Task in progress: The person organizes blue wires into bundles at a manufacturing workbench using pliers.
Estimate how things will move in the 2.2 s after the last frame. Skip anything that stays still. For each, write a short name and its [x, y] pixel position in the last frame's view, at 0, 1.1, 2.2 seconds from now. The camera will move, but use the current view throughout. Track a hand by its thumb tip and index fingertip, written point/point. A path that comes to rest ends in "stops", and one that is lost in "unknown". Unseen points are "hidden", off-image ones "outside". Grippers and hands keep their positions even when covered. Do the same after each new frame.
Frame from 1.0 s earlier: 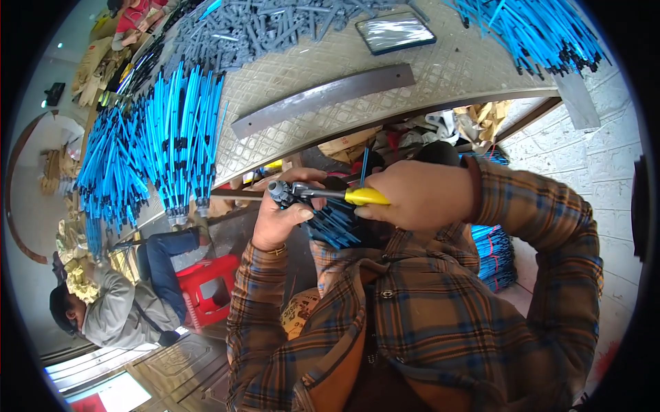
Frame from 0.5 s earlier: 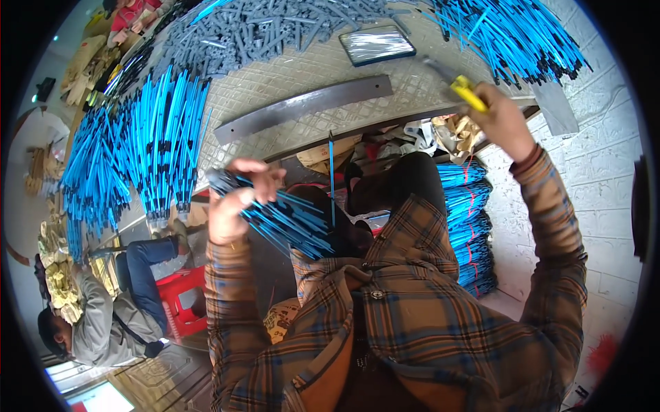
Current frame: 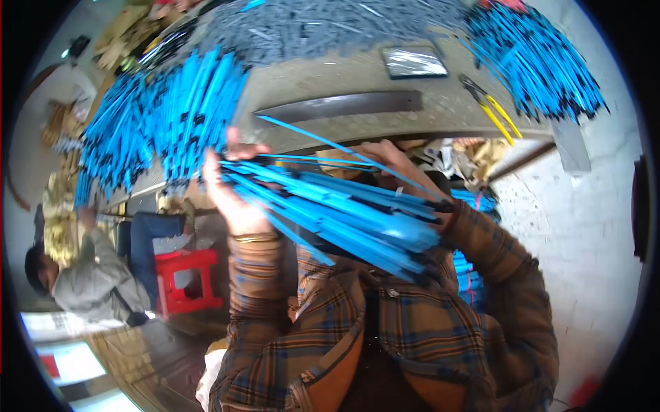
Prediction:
bundle of blue ribs with gray hub: [330, 211] [334, 258] [319, 275]
left hand: [210, 153]/[239, 134] [306, 248]/[314, 254] [306, 271]/[322, 260]
right hand: [372, 172]/[367, 142] [357, 276]/[339, 255] [334, 281]/[325, 273]

